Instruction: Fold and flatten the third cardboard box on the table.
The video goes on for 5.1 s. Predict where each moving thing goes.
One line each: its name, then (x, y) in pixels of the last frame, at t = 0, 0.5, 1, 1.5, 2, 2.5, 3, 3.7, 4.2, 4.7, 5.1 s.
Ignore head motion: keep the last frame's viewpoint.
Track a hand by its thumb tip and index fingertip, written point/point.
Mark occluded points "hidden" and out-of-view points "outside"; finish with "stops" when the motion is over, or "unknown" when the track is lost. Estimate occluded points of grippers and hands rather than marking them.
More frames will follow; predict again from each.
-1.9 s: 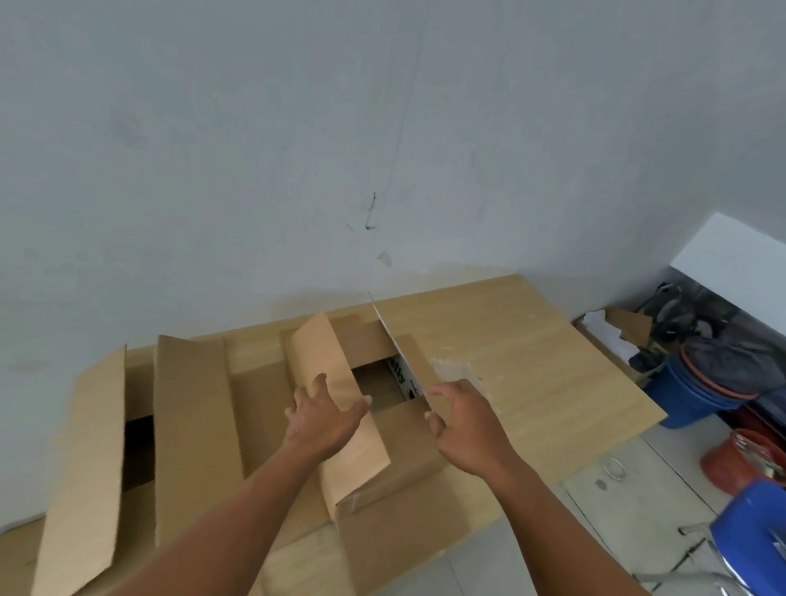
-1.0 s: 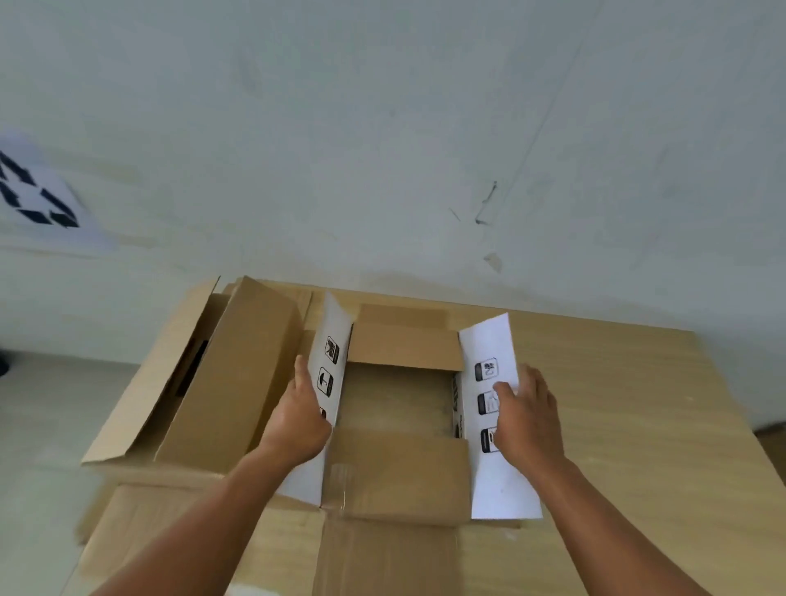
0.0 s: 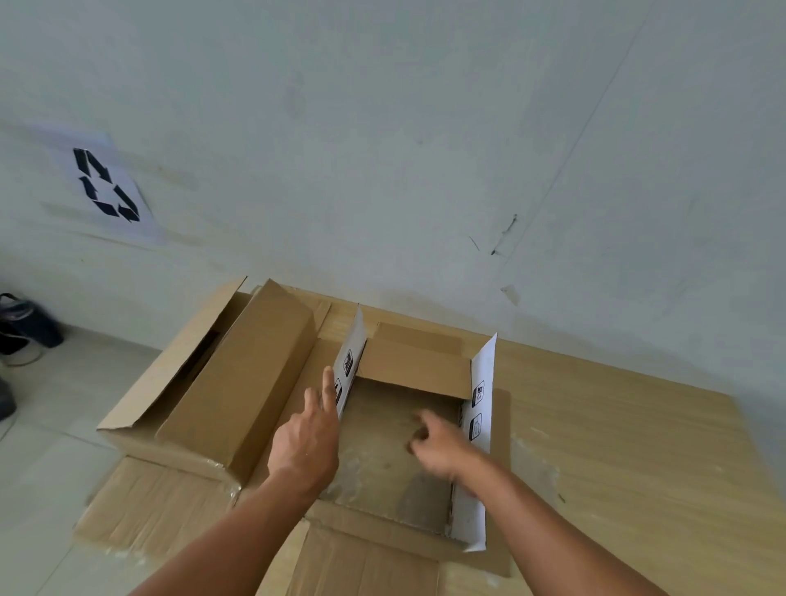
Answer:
cardboard box with white printed inside: (403, 449) (409, 436) (418, 429) (439, 430) (506, 475) (521, 469) (469, 478) (456, 471) (455, 471) (455, 478) (458, 482)
left hand: (319, 439)/(324, 363) (322, 439)/(337, 366) (332, 445)/(353, 371) (405, 482)/(434, 429) (512, 464)/(498, 442) (450, 395)/(462, 410) (398, 450)/(406, 413) (455, 471)/(450, 424) (451, 464)/(444, 421) (397, 472)/(370, 452) (386, 470)/(381, 458)
right hand: (410, 438)/(408, 408) (441, 364)/(457, 329) (472, 416)/(502, 378) (447, 382)/(480, 393) (554, 452)/(544, 418) (644, 471)/(621, 428) (547, 494)/(538, 462) (462, 459)/(464, 426) (461, 477)/(469, 426) (506, 485)/(537, 473) (528, 510)/(531, 461)

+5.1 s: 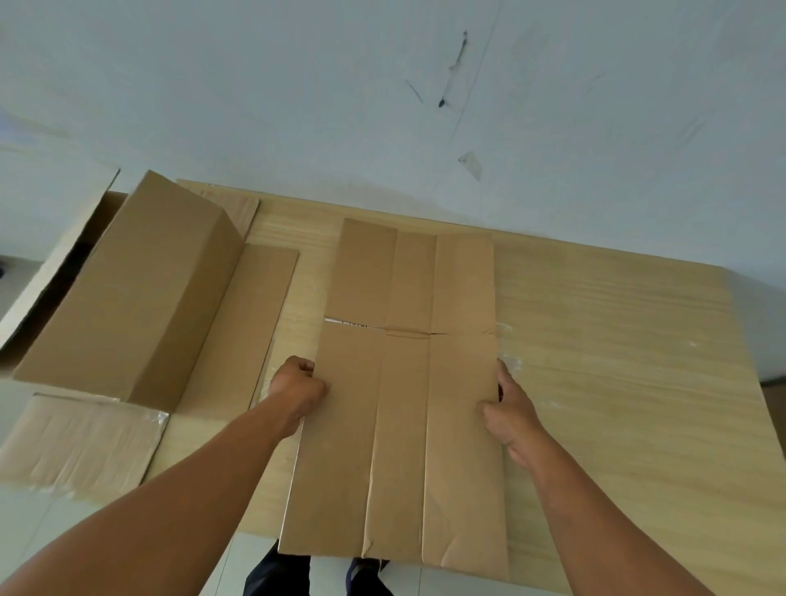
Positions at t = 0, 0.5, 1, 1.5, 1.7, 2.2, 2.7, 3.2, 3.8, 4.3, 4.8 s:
cardboard box with white printed inside: (405, 387) (384, 394) (215, 382) outside outside outside outside (65, 371) (144, 363) stops
left hand: (325, 382)/(319, 370) (294, 374)/(291, 338) (60, 383)/(49, 336) outside outside outside outside (27, 366)/(35, 356) (108, 360)/(108, 354) (107, 362)/(116, 341) (122, 369)/(128, 339)
right hand: (480, 408)/(488, 358) (465, 400)/(479, 358) (321, 386)/(359, 323) outside outside outside outside (114, 386)/(120, 374) (176, 369)/(188, 365) (167, 366)/(193, 356) (156, 381)/(186, 354)

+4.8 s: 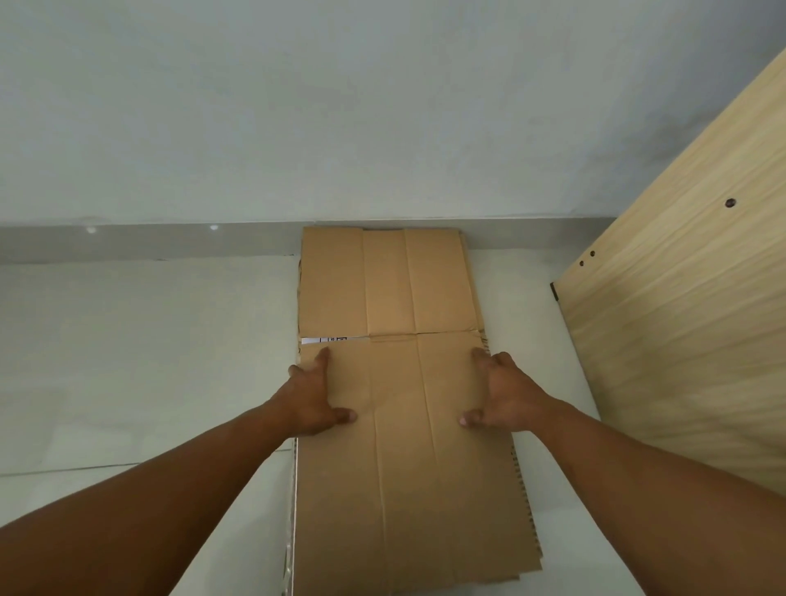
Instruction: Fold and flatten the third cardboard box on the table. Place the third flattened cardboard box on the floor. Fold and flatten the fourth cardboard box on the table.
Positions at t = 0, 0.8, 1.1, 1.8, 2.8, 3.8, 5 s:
cardboard box with white printed inside: (397, 393) (395, 382) (400, 384) (443, 351) stops
left hand: (358, 415)/(326, 348) (372, 434)/(379, 338) (376, 432)/(380, 336) unknown
right hand: (457, 419)/(474, 347) (416, 412)/(407, 335) (418, 412)/(411, 336) unknown

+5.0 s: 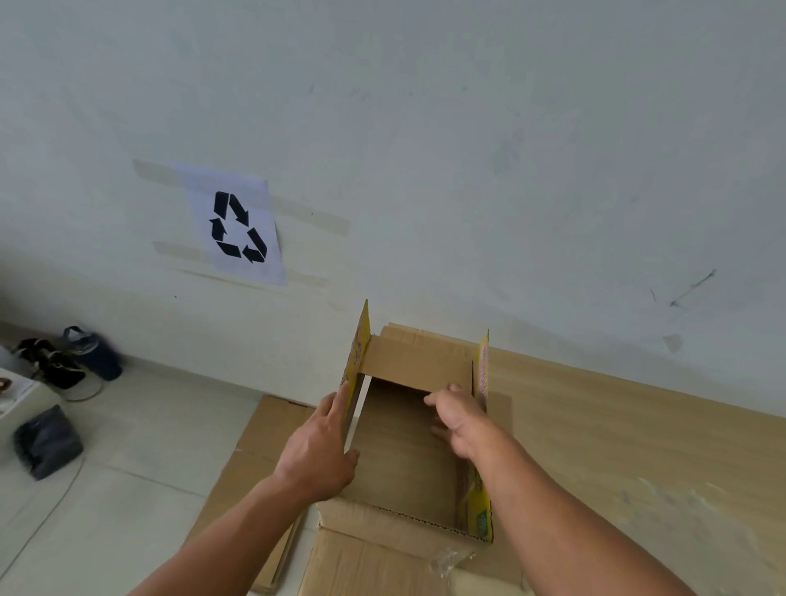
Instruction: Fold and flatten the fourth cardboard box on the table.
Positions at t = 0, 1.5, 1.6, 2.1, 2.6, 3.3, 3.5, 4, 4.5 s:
cardboard box with yellow printed inside: (411, 442) (415, 456) (422, 457) (452, 460) (461, 484) (478, 515) (458, 501) stops
left hand: (359, 444)/(343, 371) (400, 499)/(455, 458) (427, 511)/(469, 476) (406, 381)/(390, 406) (388, 443)/(389, 418) (424, 460)/(416, 423) (422, 462)/(403, 419) (477, 467)/(470, 429) (475, 460)/(461, 424)
right hand: (423, 398)/(445, 381) (440, 403)/(498, 372) (468, 438)/(504, 380) (552, 469)/(564, 392) (578, 504)/(576, 440) (590, 536)/(564, 484) (563, 518)/(547, 482) (478, 469)/(481, 435) (479, 465)/(489, 431)

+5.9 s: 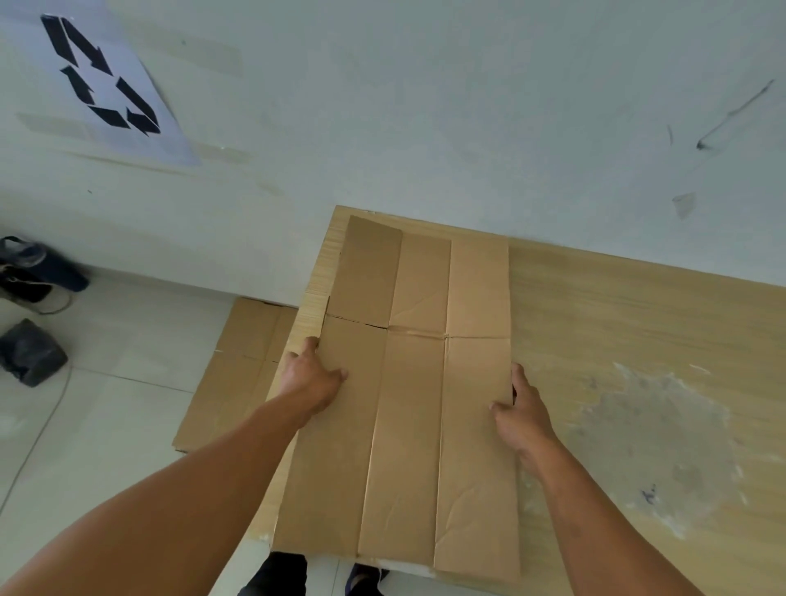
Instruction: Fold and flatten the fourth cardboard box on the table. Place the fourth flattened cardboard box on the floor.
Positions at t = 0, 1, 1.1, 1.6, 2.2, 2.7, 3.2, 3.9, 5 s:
cardboard box with yellow printed inside: (409, 393) (234, 428) (178, 438) (56, 423) (181, 390) (230, 379) (230, 384) (233, 383) (240, 382)
left hand: (346, 367)/(319, 342) (157, 403)/(134, 371) (99, 415)/(77, 384) outside (137, 378)/(136, 368) (195, 370)/(193, 361) (205, 381)/(199, 347) (213, 415)/(230, 378) (215, 414)/(234, 377)
right hand: (493, 400)/(515, 360) (336, 435)/(350, 387) (284, 443)/(302, 392) (155, 432)/(170, 389) (233, 401)/(240, 381) (269, 389)/(274, 376) (253, 397)/(264, 372) (228, 429)/(235, 394) (250, 395)/(266, 356)

